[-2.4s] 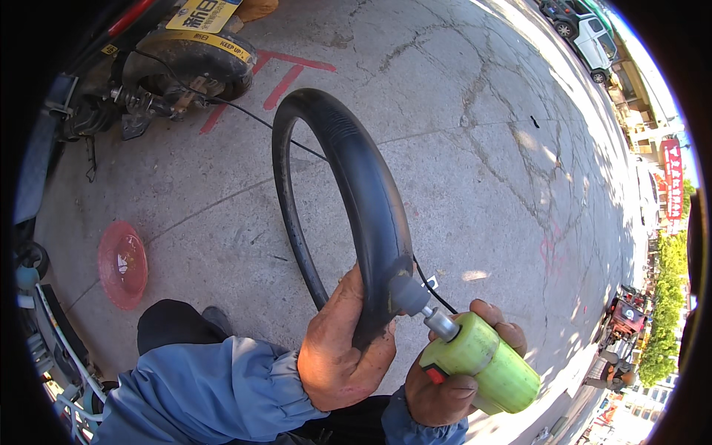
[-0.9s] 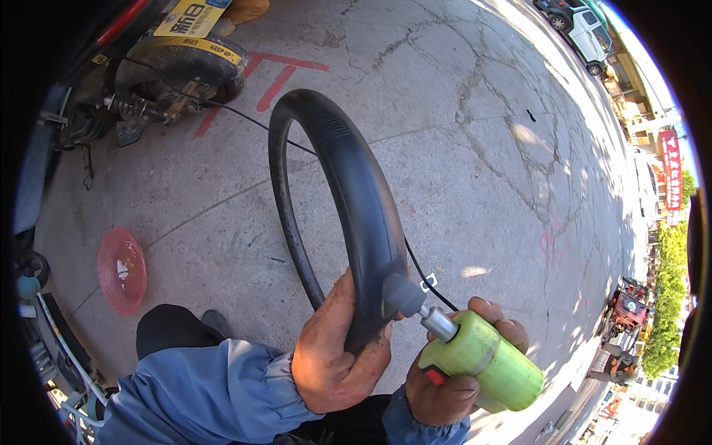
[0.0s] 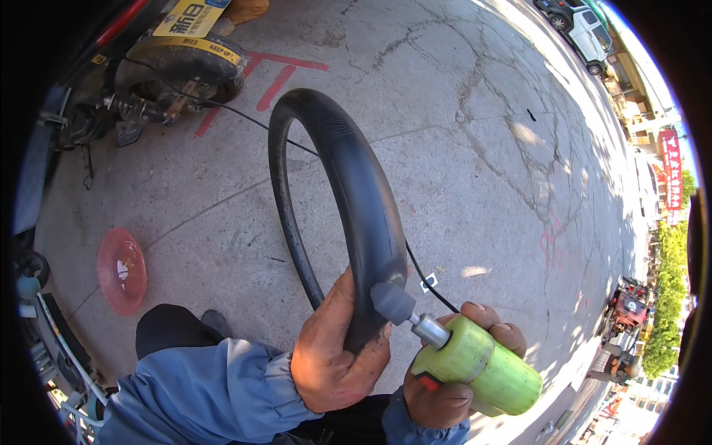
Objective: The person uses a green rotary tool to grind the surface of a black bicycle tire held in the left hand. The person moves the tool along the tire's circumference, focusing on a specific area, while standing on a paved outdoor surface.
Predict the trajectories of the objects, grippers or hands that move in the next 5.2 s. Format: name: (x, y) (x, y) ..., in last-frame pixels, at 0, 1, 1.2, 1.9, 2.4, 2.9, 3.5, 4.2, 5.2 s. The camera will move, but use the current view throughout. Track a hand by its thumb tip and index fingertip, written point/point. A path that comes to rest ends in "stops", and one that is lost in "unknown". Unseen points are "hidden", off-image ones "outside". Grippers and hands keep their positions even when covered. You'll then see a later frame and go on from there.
black rubber inner tube: (365, 206) (370, 206) (372, 206) (371, 206) (368, 204) (366, 203) (365, 204) (401, 270) (400, 288)
green corded rotary grinder: (476, 360) (476, 359) (490, 351) (470, 362) (482, 352) (480, 352) (470, 369) (522, 343) (517, 348)
left hand: (381, 328)/(387, 262) (380, 329)/(385, 256) (378, 328)/(383, 250) (385, 329)/(383, 262) (387, 326)/(379, 250) (374, 326)/(376, 238) (374, 331)/(369, 240) (357, 369)/(388, 292) (351, 364)/(391, 315)
right hand: (437, 389)/(502, 324) (450, 403)/(504, 312) (471, 381)/(519, 314) (430, 389)/(507, 321) (452, 378)/(509, 315) (452, 382)/(503, 316) (425, 410)/(495, 324) (523, 389)/(544, 296) (505, 369)/(528, 298)

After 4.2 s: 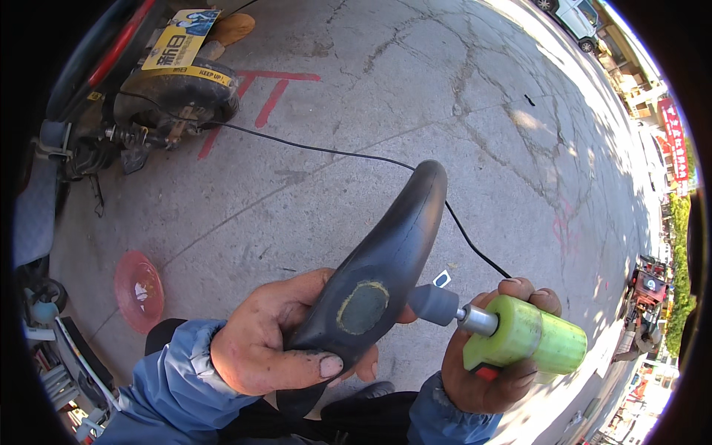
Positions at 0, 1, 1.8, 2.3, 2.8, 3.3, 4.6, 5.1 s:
black rubber inner tube: (384, 267) (389, 285) stops
green corded rotary grinder: (520, 334) (516, 339) (515, 339) (513, 344) (514, 341) (517, 345) stops
left hand: (344, 365)/(376, 290) (343, 362)/(384, 313) (344, 362)/(385, 310) (345, 361)/(388, 307) (345, 362)/(387, 310) (348, 359)/(390, 306) (352, 362)/(397, 310) (348, 363)/(392, 312)
right hand: (521, 383)/(542, 282) (500, 363)/(526, 286) (497, 365)/(526, 291) (498, 374)/(525, 296) (498, 370)/(526, 291) (500, 378)/(525, 299) (492, 388)/(522, 303) (493, 377)/(524, 299)

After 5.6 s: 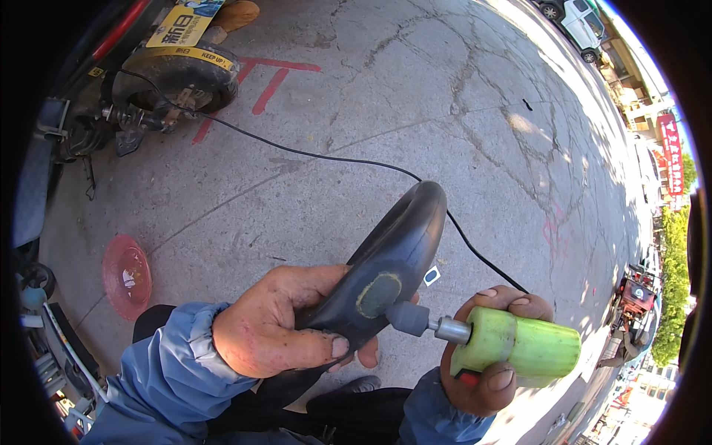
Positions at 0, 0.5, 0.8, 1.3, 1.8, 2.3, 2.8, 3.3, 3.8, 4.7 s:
right hand: (491, 378)/(521, 294) (490, 366)/(522, 290) (489, 369)/(521, 292) (494, 375)/(516, 301) (496, 367)/(518, 297) (486, 377)/(512, 301) stops

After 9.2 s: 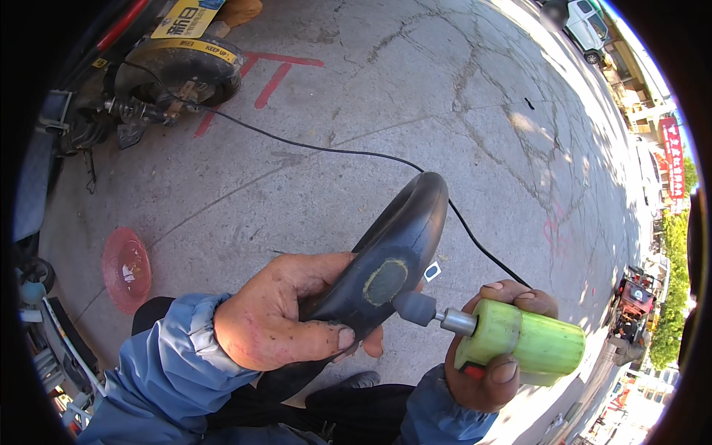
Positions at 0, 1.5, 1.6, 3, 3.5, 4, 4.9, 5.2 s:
green corded rotary grinder: (517, 337) (507, 339) (507, 339) (510, 338) (502, 344) (510, 337) (501, 340) (500, 345)
left hand: (349, 335)/(397, 281) (364, 344)/(397, 278) (363, 343)/(397, 278) (363, 347)/(394, 283) (365, 342)/(399, 277) (362, 344)/(394, 284) (363, 345)/(396, 278) (356, 341)/(397, 276)
right hand: (501, 365)/(524, 290) (491, 373)/(518, 295) (490, 372)/(518, 294) (495, 369)/(516, 295) (491, 379)/(515, 297) (488, 366)/(519, 286) (486, 373)/(512, 297) (484, 384)/(512, 295)

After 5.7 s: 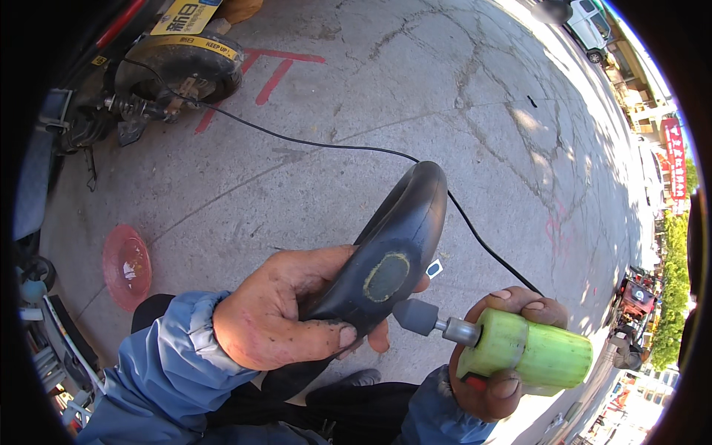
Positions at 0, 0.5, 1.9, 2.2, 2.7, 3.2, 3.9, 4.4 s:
black rubber inner tube: (394, 251) (403, 256) (418, 259) (415, 259) (418, 256) (395, 209) (401, 211) (403, 210)
green corded rotary grinder: (522, 347) (499, 358) (512, 356) (527, 351) (531, 351) (521, 352) (511, 355) (509, 354)
left hand: (354, 337)/(401, 268) (356, 338)/(406, 276) (360, 349)/(404, 293) (354, 350)/(401, 296) (356, 349)/(402, 297) (356, 326)/(396, 246) (367, 325)/(401, 272) (368, 325)/(400, 273)
right hand: (500, 383)/(533, 302) (461, 403)/(513, 311) (473, 393)/(531, 313) (499, 385)/(546, 301) (513, 380)/(554, 305) (486, 415)/(549, 305) (459, 368)/(553, 312) (455, 367)/(546, 310)

